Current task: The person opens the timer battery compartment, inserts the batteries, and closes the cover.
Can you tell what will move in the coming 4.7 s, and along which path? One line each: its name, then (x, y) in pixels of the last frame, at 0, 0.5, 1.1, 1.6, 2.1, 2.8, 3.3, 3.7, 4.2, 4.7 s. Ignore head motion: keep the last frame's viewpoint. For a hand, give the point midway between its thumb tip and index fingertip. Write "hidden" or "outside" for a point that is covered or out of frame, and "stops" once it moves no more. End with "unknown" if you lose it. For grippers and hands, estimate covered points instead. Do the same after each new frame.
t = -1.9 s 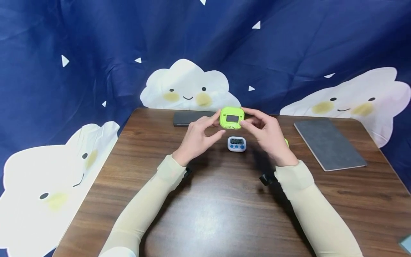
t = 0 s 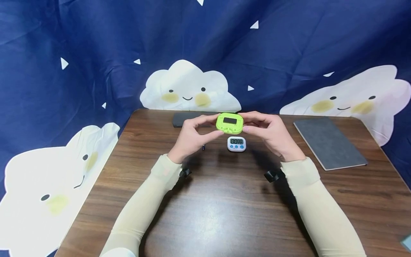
lime green digital timer: (229, 123) (231, 122) (228, 116) (223, 117) (225, 122) (223, 124) (220, 124) (218, 124) (207, 118) (192, 113)
lime green battery cover: (231, 116) (235, 115) (234, 111) (230, 115) (233, 120) (230, 122) (227, 123) (226, 122) (221, 118) (209, 162)
left hand: (226, 125) (227, 123) (224, 118) (224, 120) (226, 123) (224, 126) (222, 126) (220, 125) (208, 119) (195, 114)
right hand: (245, 123) (246, 122) (240, 120) (236, 124) (239, 124) (236, 120) (232, 120) (231, 120) (224, 116) (213, 158)

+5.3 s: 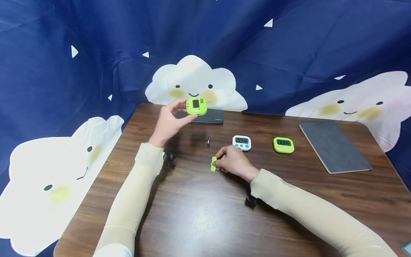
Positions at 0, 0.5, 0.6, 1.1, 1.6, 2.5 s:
lime green digital timer: (196, 106) (191, 103) (190, 103) (189, 102) (191, 104) (187, 103)
small dark battery: (209, 142) (209, 142) (209, 142) (208, 143) (209, 143) (202, 94)
left hand: (198, 108) (193, 105) (192, 105) (191, 104) (193, 106) (190, 105)
right hand: (219, 162) (217, 154) (217, 148) (213, 142) (212, 143) (207, 96)

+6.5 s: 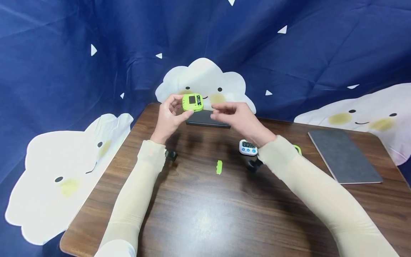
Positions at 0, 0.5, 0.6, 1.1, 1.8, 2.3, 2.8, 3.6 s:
lime green battery cover: (219, 167) (219, 167) (219, 167) (219, 167) (218, 166) (217, 153) (214, 105) (205, 101)
right hand: (216, 112) (226, 160) (225, 164) (223, 167) (222, 168) (221, 154) (218, 105) (211, 100)

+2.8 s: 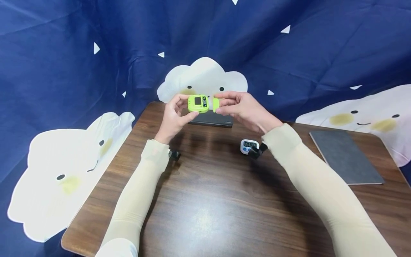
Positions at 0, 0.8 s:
lime green battery cover: (216, 104) (208, 101)
right hand: (220, 105) (213, 100)

